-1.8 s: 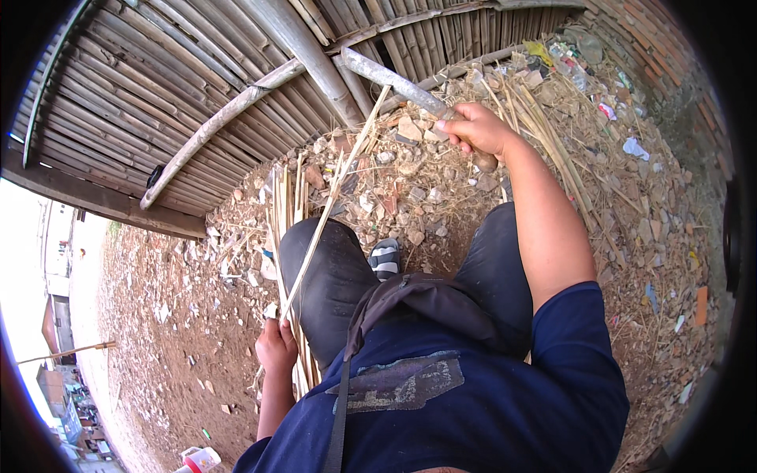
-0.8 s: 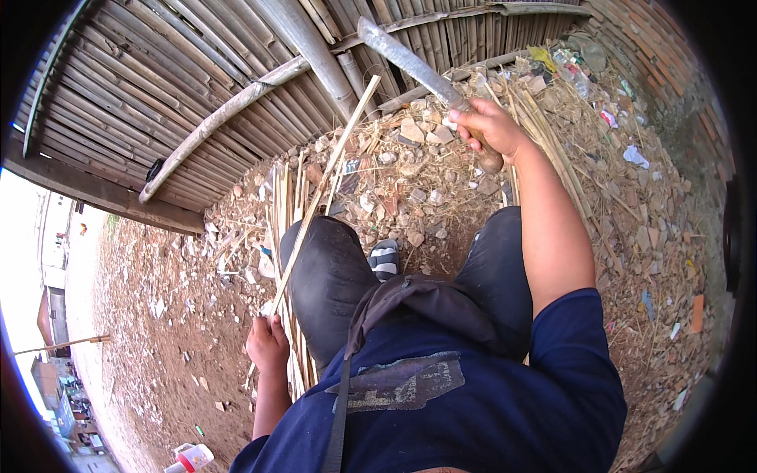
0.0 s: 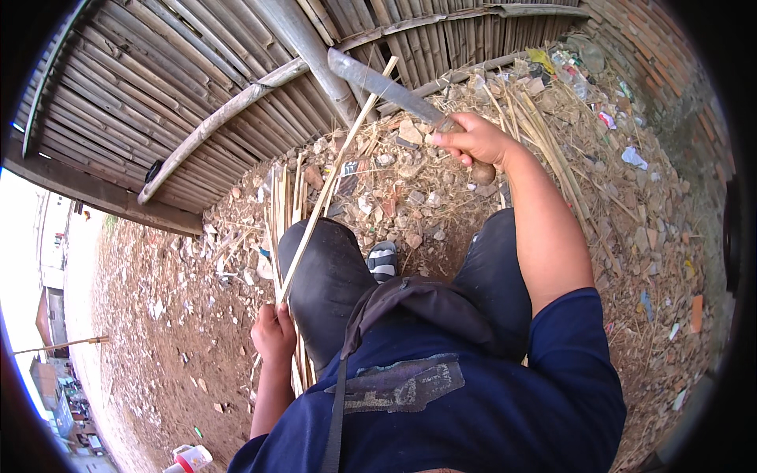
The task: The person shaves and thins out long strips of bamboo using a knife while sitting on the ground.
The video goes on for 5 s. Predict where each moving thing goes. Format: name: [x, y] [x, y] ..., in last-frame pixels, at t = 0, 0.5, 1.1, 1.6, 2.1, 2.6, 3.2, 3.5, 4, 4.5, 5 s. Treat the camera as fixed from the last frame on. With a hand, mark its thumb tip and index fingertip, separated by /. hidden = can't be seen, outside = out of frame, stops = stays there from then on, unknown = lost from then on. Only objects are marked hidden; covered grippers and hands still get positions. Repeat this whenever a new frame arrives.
machete knife with wooden handle: [409, 103] [404, 105] [373, 151] [371, 154] [449, 52] [393, 128] [415, 98] [402, 108] [426, 78] [390, 82] [363, 182]
long thin bamboo strip: [322, 201] [331, 180] [346, 170] [342, 165] [333, 169] [333, 171] [334, 172] [334, 166] [337, 160] [317, 153] [333, 214]
left hand: [283, 305]/[278, 316] [288, 290]/[285, 301] [294, 278]/[294, 286] [297, 274]/[295, 283] [281, 284]/[277, 290] [284, 279]/[277, 287] [290, 279]/[283, 288] [292, 275]/[286, 284] [296, 270]/[291, 281] [291, 271]/[289, 283] [298, 304]/[295, 320]
right hand: [429, 144]/[436, 143] [429, 153]/[435, 148] [420, 177]/[423, 166] [416, 182]/[420, 171] [464, 111]/[469, 109] [436, 166]/[436, 154] [439, 152]/[443, 143] [434, 155]/[434, 143] [439, 139]/[443, 132] [431, 133]/[437, 116] [415, 185]/[409, 174]

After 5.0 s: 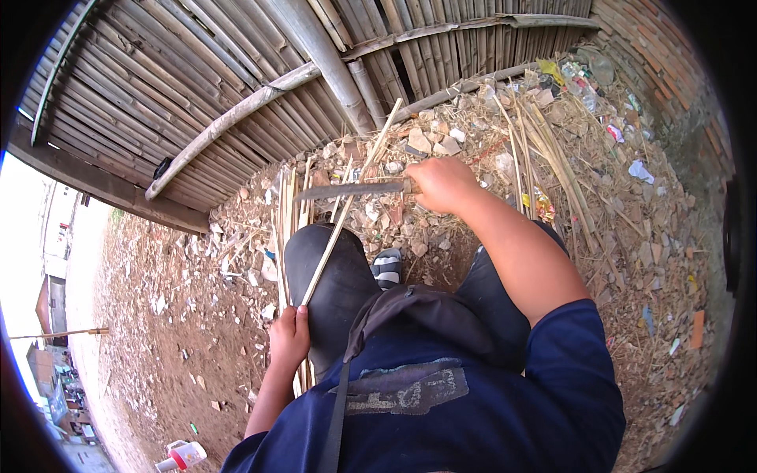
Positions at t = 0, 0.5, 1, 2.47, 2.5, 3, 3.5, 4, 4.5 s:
machete knife with wooden handle: [373, 188] [398, 159] [398, 145] [380, 167] [388, 155] [415, 132] [462, 65] [401, 112] [467, 69]
long thin bamboo strip: [342, 219] [347, 233] [348, 223] [347, 225] [347, 227] [343, 232] [319, 205] [312, 138] [356, 32]
left hand: [303, 307]/[298, 322] [301, 312]/[295, 325] [300, 309]/[297, 324] [304, 307]/[296, 321] [304, 306]/[296, 320] [304, 307]/[296, 319] [279, 250]/[259, 258] [323, 146]/[298, 141] [457, 173]/[434, 125]
right hand: [424, 194]/[419, 182] [432, 181]/[434, 173] [433, 175]/[436, 168] [424, 191]/[426, 187] [428, 182]/[431, 178] [443, 164]/[448, 159] [459, 119]/[466, 118] [447, 162]/[451, 154] [479, 144]/[477, 136]

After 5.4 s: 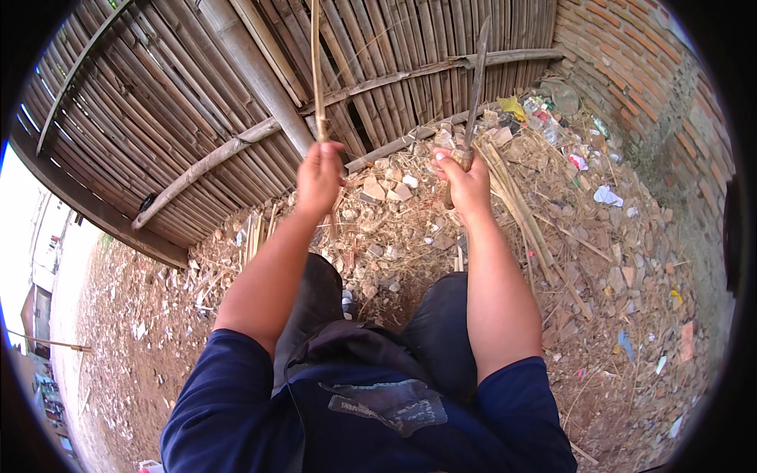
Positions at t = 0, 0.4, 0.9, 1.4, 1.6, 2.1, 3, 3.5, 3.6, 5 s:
machete knife with wooden handle: [474, 109] [417, 147] [303, 267] [306, 260] [333, 202] [353, 184] [326, 220] [312, 252] [323, 228] [321, 219]
long thin bamboo strip: [321, 112] [246, 155] [282, 261] [285, 281] [286, 281] [291, 278] [295, 262] [298, 273] [301, 270] [299, 255]
left hand: [332, 145]/[342, 151] [235, 229]/[244, 233] [256, 353]/[259, 366] [253, 350]/[252, 359] [253, 347]/[251, 355] [250, 347]/[245, 353] [245, 344]/[245, 353] [246, 344]/[243, 349] [246, 344]/[243, 348] [254, 341]/[245, 349]
right hand: [439, 154]/[442, 150] [410, 176]/[420, 173] [346, 272]/[339, 259] [345, 266]/[346, 254] [359, 234]/[366, 228] [372, 219]/[380, 213] [357, 237]/[363, 229] [349, 259]/[354, 245] [358, 245]/[365, 232] [351, 242]/[358, 233]

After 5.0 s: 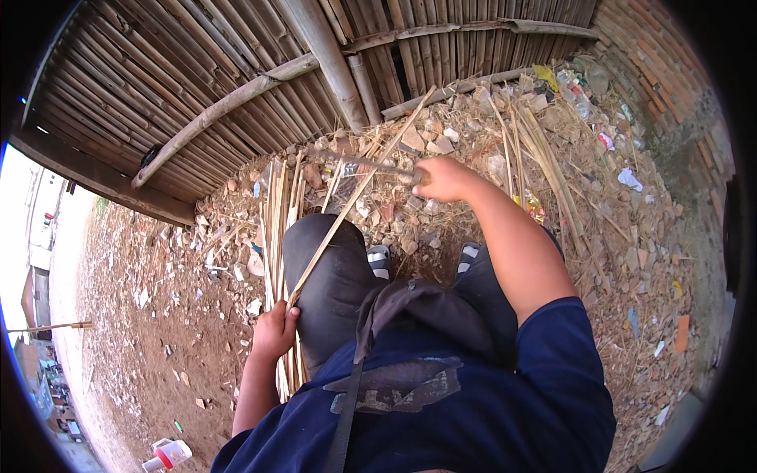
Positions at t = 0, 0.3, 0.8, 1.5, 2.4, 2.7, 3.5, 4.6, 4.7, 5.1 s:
machete knife with wooden handle: [381, 168] [377, 168] [424, 121] [552, 118] [548, 99] [586, 131] [537, 289] [509, 299] [507, 300] [513, 311]
long thin bamboo strip: [348, 207] [351, 202] [341, 218] [216, 299] hidden hidden hidden hidden hidden hidden
left hand: [297, 309]/[284, 319] [294, 308]/[284, 317] [272, 323]/[264, 327] [240, 385]/[242, 392] [301, 336]/[276, 323] [304, 330]/[278, 321] [290, 335]/[263, 323] [282, 330]/[258, 314] [280, 333]/[256, 319] [271, 314]/[249, 305]
right hand: [417, 196]/[421, 185] [421, 190]/[422, 179] [451, 159]/[460, 150] [529, 128]/[530, 133] [515, 117]/[526, 124] [562, 175]/[571, 180] [524, 323]/[538, 318] [502, 328]/[508, 327] [502, 332]/[509, 330] [515, 341]/[519, 340]

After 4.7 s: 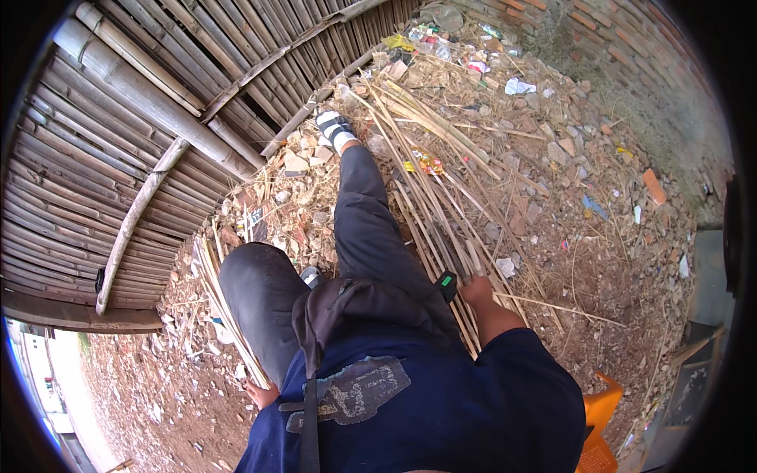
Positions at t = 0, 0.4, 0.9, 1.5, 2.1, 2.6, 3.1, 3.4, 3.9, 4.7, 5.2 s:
machete knife with wooden handle: [453, 257] [463, 263] [483, 148] outside hidden hidden outside [487, 81] [317, 126] [285, 199] [275, 195]
long thin bamboo strip: [478, 272] [482, 277] [502, 222] [567, 77] [466, 81] [360, 104] [273, 158] [221, 238] [226, 232] [266, 232] [263, 235]
left hand: [270, 383]/[244, 380] [251, 369]/[231, 370] [192, 301]/[190, 287] [187, 274]/[189, 262] [170, 229]/[163, 182] [259, 211]/[228, 174] [235, 295]/[232, 284] [229, 329]/[235, 338] [229, 320]/[237, 330] [249, 319]/[250, 331] [248, 318]/[248, 331]
right hand: [464, 286]/[470, 282] [479, 288]/[484, 285] [498, 185]/[509, 179] outside unknown

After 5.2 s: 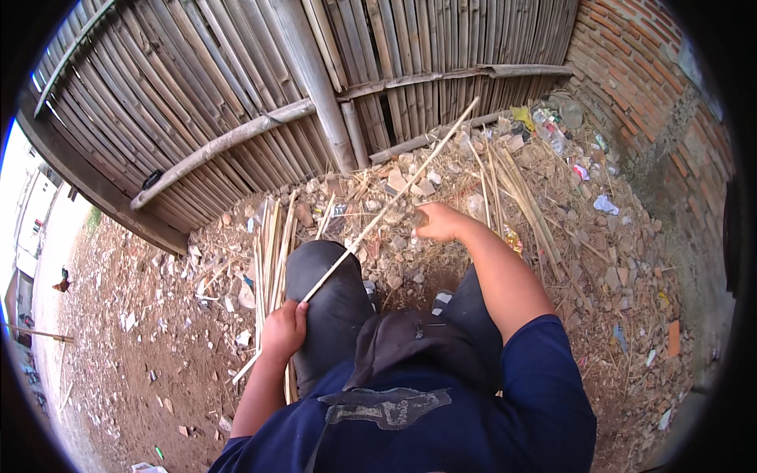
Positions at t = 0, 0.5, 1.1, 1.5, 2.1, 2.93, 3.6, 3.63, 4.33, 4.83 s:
machete knife with wooden handle: [384, 207] [389, 195] [413, 199] [399, 190] [384, 217] [383, 208] [361, 237] [368, 230] [381, 205] [389, 201]
long thin bamboo strip: [361, 238] [362, 242] [340, 253] [346, 247] [328, 289] [347, 264] [346, 252] [346, 250] [340, 229] [356, 241]
left hand: [305, 305]/[296, 315] [301, 305]/[291, 316] [283, 321]/[275, 333] [288, 339]/[281, 345] [303, 320]/[293, 323] [302, 314]/[297, 326] [292, 311]/[288, 330] [292, 310]/[288, 329] [287, 301]/[285, 325] [292, 316]/[288, 337]
right hand: [413, 236]/[416, 223] [417, 229]/[420, 221] [429, 220]/[434, 213] [430, 224]/[436, 217] [426, 244]/[432, 232] [414, 239]/[421, 228] [400, 260]/[402, 248] [402, 254]/[405, 243] [401, 235]/[407, 227] [413, 239]/[417, 230]

